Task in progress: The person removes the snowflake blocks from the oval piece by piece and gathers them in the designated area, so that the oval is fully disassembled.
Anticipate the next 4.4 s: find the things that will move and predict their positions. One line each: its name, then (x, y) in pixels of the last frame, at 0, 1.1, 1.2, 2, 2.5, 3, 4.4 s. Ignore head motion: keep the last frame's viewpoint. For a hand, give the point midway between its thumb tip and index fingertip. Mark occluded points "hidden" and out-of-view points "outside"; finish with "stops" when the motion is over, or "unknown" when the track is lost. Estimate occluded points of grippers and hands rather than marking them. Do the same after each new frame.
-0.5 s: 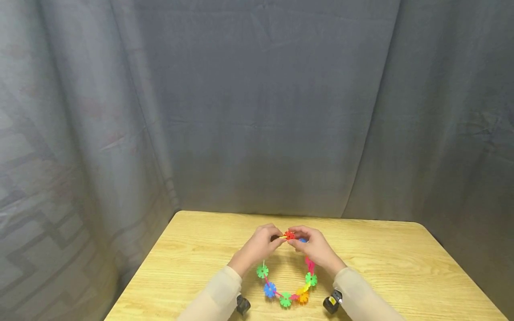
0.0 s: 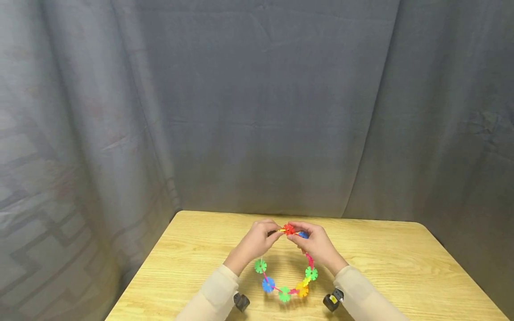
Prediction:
ring of colorful snowflake blocks: (287, 264) (290, 255) (290, 256) (289, 259) (291, 257) (293, 259) (296, 255)
red snowflake block: (289, 229) (288, 224) (288, 224) (279, 225) (256, 234) (248, 246) hidden
blue snowflake block: (304, 235) (305, 229) (305, 229) (302, 230) (304, 229) (306, 229) (297, 225)
green snowflake block: (311, 274) (312, 266) (312, 267) (312, 268) (312, 266) (315, 267) (316, 256)
left hand: (287, 236) (289, 227) (289, 226) (289, 232) (262, 237) (252, 248) (299, 232)

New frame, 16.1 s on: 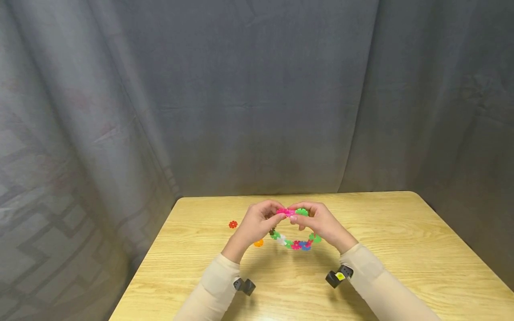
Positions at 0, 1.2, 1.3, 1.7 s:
pink snowflake block: (282, 211) (272, 214) (268, 214) (258, 244)
left hand: (289, 216) (279, 212) (275, 212) (263, 243)

